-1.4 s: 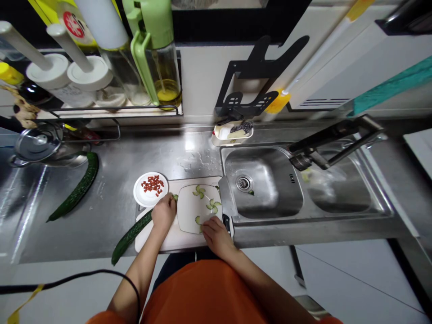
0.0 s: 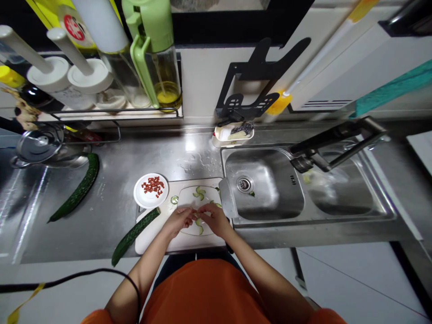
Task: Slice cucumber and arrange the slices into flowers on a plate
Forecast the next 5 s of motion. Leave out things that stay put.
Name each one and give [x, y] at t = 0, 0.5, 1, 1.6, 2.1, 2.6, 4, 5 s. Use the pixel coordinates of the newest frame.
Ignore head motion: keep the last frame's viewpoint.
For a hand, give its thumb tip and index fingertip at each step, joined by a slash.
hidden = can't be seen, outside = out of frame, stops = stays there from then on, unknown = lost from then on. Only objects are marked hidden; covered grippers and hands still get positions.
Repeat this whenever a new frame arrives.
thin cucumber slice: [196, 212] [198, 214] [198, 222] [199, 226] stops
thin cucumber slice: [175, 200] [175, 200] [175, 200] [175, 200] [175, 200] [175, 200] [175, 200] [188, 213]
left hand: [193, 205]/[196, 214] [196, 211]/[196, 209] [194, 222]/[195, 223] [194, 225]/[197, 227] [195, 226]/[197, 226] [194, 226]/[196, 229] [172, 204]/[172, 203] [189, 216]/[189, 217]
right hand: [198, 212]/[197, 215] [201, 215]/[200, 218] [205, 219]/[202, 222] [203, 219]/[202, 223] [204, 219]/[202, 222] [204, 221]/[203, 223] [203, 223]/[204, 225] [192, 212]/[191, 213]

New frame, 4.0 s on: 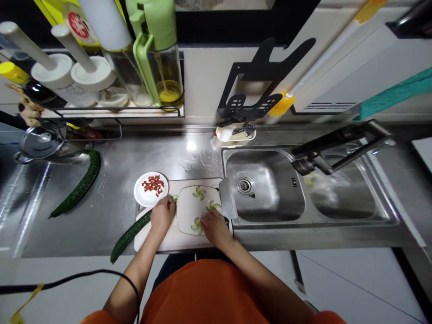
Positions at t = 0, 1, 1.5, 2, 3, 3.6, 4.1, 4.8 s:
thin cucumber slice: [175, 199] [188, 213] [186, 215] [188, 214] [180, 206] stops
left hand: [172, 203]/[172, 202] [188, 215]/[188, 216] [184, 211]/[185, 217] [186, 215]/[186, 211] [179, 209]/[178, 204] [181, 211]/[183, 208] [181, 213]/[185, 209] [170, 207]/[171, 201]
right hand: [202, 222]/[203, 225] [192, 212]/[190, 213] [190, 216]/[189, 218] [191, 216]/[190, 219] [187, 204]/[186, 203] [192, 214]/[187, 207] [192, 218]/[185, 207] [194, 216]/[189, 207]

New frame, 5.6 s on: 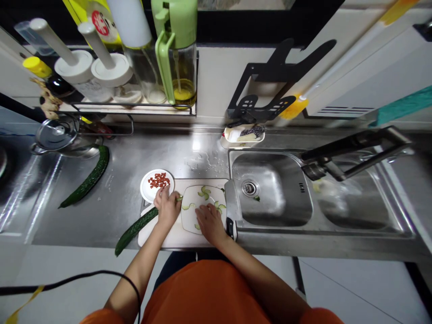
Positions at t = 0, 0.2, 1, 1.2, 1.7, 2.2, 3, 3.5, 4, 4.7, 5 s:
thin cucumber slice: [180, 197] [181, 197] [190, 206] [191, 205] [192, 209] [191, 210] [190, 209] stops
left hand: [178, 201]/[179, 197] [178, 201]/[178, 201] [191, 208]/[189, 203] [189, 206]/[188, 204] [192, 206]/[191, 204] [191, 205]/[189, 204] [187, 203]/[190, 203] [187, 202]/[190, 200] [188, 203]/[189, 203] [162, 194]/[163, 191] [160, 193]/[162, 191]
right hand: [199, 217]/[196, 210] [199, 217]/[196, 210] [194, 207]/[192, 207] [196, 207]/[194, 208] [194, 210]/[193, 212] [194, 210]/[194, 211] [194, 208]/[191, 211] [194, 208]/[190, 210] [193, 208]/[191, 209] [195, 212]/[193, 212] [196, 212]/[193, 212]

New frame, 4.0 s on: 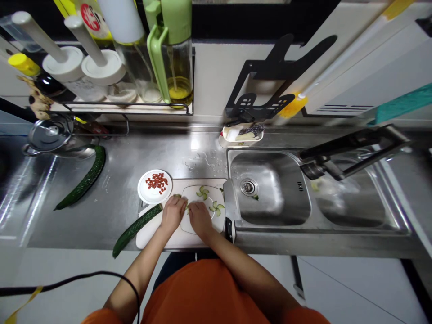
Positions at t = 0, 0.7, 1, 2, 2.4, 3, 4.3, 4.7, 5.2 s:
red goji berry: hidden hidden [159, 191] [178, 200] [186, 207] stops
red goji berry: hidden hidden hidden hidden hidden hidden hidden [159, 192] [191, 194]
left hand: [185, 203]/[187, 204] [159, 195]/[161, 192] [158, 194]/[160, 191] [175, 204]/[177, 205] [184, 208]/[186, 212] [185, 208]/[187, 210] [160, 195]/[161, 194] [159, 195]/[160, 195] [191, 197]/[192, 195]
right hand: [191, 209]/[189, 209] [193, 212]/[191, 212] [194, 213]/[191, 213] [198, 211]/[195, 212] [196, 212]/[192, 212] [194, 212]/[188, 209] [194, 213]/[189, 211] [194, 214]/[189, 211] [205, 209]/[200, 205]

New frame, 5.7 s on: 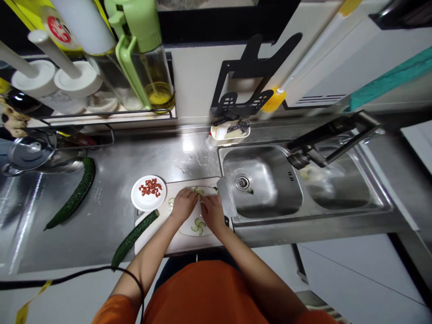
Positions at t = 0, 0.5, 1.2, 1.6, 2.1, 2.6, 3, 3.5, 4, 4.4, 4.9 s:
red goji berry: hidden hidden hidden hidden hidden hidden hidden [156, 199] [156, 202] [203, 216] [215, 218]
left hand: [197, 196]/[197, 197] [197, 196]/[197, 197] [191, 198]/[193, 197] [157, 202]/[157, 199] [158, 197]/[159, 194] [156, 198]/[158, 197] [154, 202]/[156, 199] [156, 201]/[155, 202] [154, 202]/[155, 202] [201, 216]/[204, 216] [212, 220]/[215, 223]
right hand: [204, 203]/[199, 196] [202, 202]/[198, 195] [204, 201]/[199, 194] [202, 207]/[197, 200] [199, 211]/[194, 206] [197, 212]/[193, 208] [194, 213]/[190, 209] [195, 214]/[190, 211] [196, 214]/[191, 211] [212, 218]/[208, 214] [218, 220]/[215, 221]

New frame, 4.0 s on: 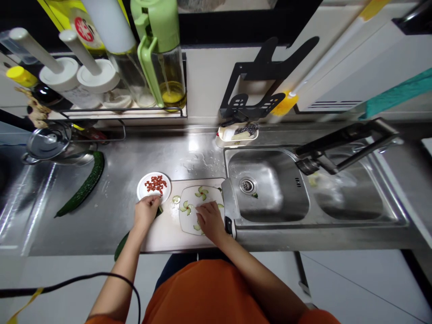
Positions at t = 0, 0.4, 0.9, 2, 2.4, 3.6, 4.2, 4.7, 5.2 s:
red goji berry: [161, 198] [206, 215] [218, 218] [217, 212] [217, 208] stops
left hand: [159, 198]/[159, 198] [204, 215]/[208, 216] [216, 220]/[218, 223] [216, 214]/[217, 216] [215, 210]/[216, 213] [208, 205]/[210, 206] [161, 198]/[160, 199] [162, 193]/[162, 196] [157, 194]/[156, 196]
right hand: [199, 213]/[195, 210] [215, 218]/[211, 214] [221, 221]/[218, 221] [222, 216]/[219, 216] [223, 215]/[220, 215] [223, 215]/[218, 211] [214, 215]/[209, 213] [209, 217]/[205, 217] [208, 217]/[205, 217]

